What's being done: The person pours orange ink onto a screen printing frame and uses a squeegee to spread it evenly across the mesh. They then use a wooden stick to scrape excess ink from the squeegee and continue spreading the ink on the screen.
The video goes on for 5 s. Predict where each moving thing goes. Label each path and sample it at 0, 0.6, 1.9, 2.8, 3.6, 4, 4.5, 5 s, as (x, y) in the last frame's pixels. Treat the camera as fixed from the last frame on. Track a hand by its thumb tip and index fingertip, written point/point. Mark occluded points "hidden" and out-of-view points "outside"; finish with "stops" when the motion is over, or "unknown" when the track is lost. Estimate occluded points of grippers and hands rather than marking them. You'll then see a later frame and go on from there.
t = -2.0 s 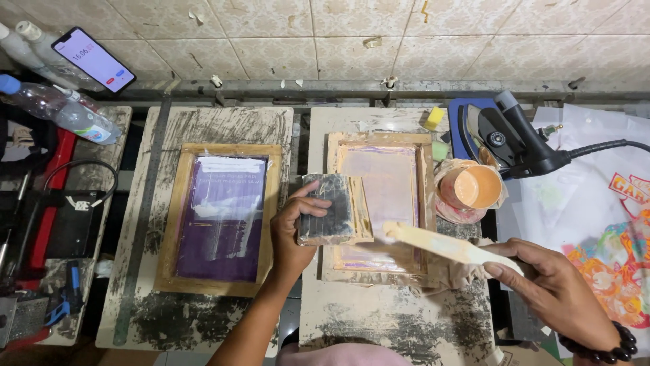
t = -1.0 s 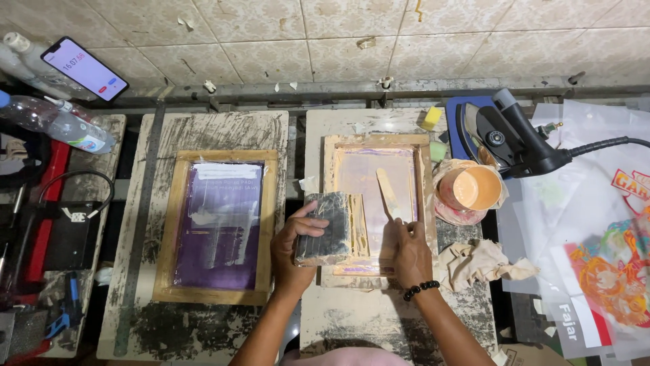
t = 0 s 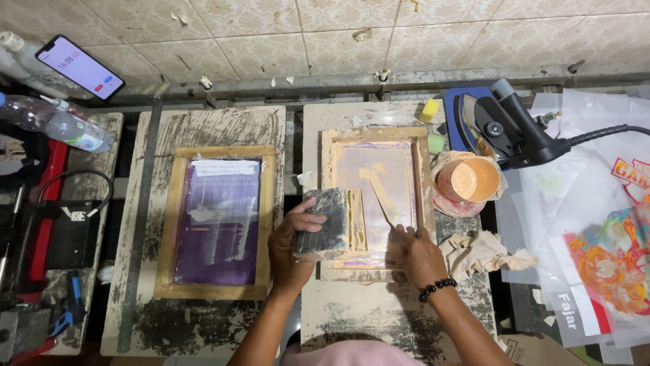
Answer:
grey ink-stained squeegee: (329, 223) (323, 225) (323, 220) stops
wooden ink spatula stick: (385, 210) (408, 201) (410, 222) (378, 203) (383, 218) (402, 213) (403, 204) (379, 181)
left hand: (322, 225)/(319, 237) (318, 229)/(314, 238) (315, 228)/(311, 231) (308, 222)/(314, 232) (321, 239)/(304, 228) (314, 236)/(307, 225) (300, 246)/(306, 227) (307, 231)/(309, 231)
right hand: (404, 252)/(395, 233) (407, 231)/(414, 211) (420, 257)/(419, 235) (398, 230)/(396, 230) (405, 252)/(407, 251) (418, 252)/(427, 257) (420, 239)/(421, 229) (395, 222)/(392, 203)

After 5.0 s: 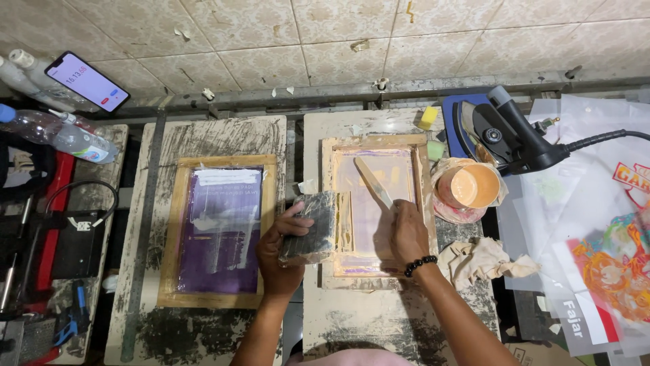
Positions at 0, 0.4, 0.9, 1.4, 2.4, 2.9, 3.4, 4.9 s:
grey ink-stained squeegee: (316, 227) (316, 225) (316, 227) (330, 230) (357, 242) (366, 223) (377, 158) (369, 201)
wooden ink spatula stick: (378, 188) (381, 192) (392, 210) (490, 217) (477, 216) stops
left hand: (305, 240)/(307, 239) (314, 235)/(307, 238) (303, 254)/(306, 240) (311, 247)/(319, 241) (344, 241)/(335, 239) (366, 235)/(364, 228) (349, 243)/(346, 237) (351, 241)/(347, 239)
right hand: (395, 229)/(392, 210) (398, 222)/(395, 217) (409, 250)/(410, 240) (502, 262)/(500, 253) (421, 272)/(429, 238) (384, 239)/(374, 219) (389, 166)/(381, 160) (375, 209)/(369, 205)

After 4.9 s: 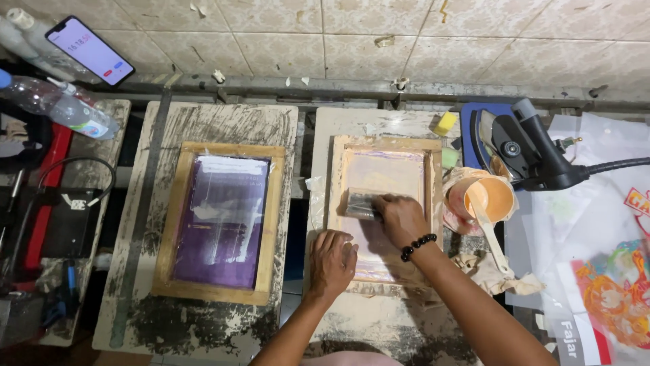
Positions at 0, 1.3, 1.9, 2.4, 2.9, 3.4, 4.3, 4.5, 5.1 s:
grey ink-stained squeegee: (376, 205) (384, 196) (383, 212) (384, 215) (382, 219) (380, 215) (383, 208) (383, 200) (382, 198)
right hand: (381, 214)/(375, 209) (384, 203)/(376, 198) (390, 212)/(381, 212) (389, 225)/(385, 222) (388, 216)/(380, 214) (382, 214)/(376, 206) (378, 217)/(375, 200) (390, 198)/(375, 188) (385, 207)/(382, 202)

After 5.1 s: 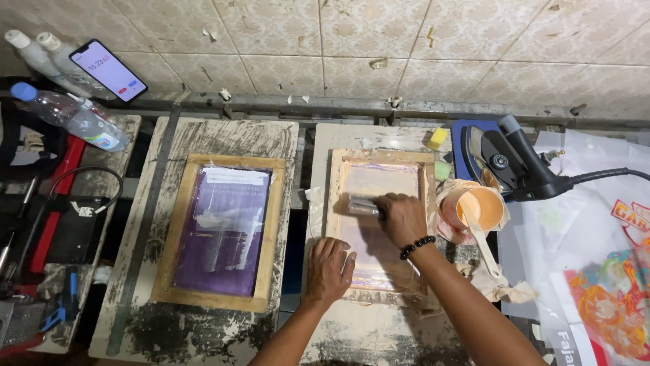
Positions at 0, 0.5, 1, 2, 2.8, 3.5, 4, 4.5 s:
grey ink-stained squeegee: (378, 206) (377, 191) (378, 212) (381, 216) (376, 213) (378, 217) (375, 233) (379, 223)
right hand: (381, 215)/(378, 211) (380, 204)/(377, 197) (385, 206)/(374, 205) (384, 214)/(378, 214) (377, 212)/(374, 209) (383, 216)/(368, 208) (380, 231)/(375, 230) (378, 228)/(371, 218)

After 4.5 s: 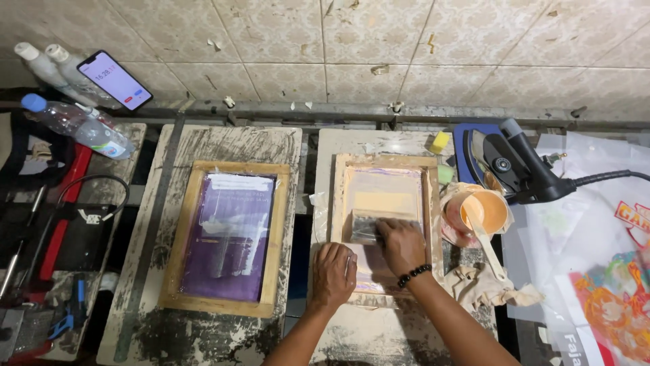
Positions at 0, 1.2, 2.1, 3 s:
grey ink-stained squeegee: (384, 228) (382, 230) (383, 204) (382, 242)
right hand: (383, 233)/(376, 222) (382, 225)/(381, 230) (383, 209)/(377, 206) (390, 245)/(392, 245)

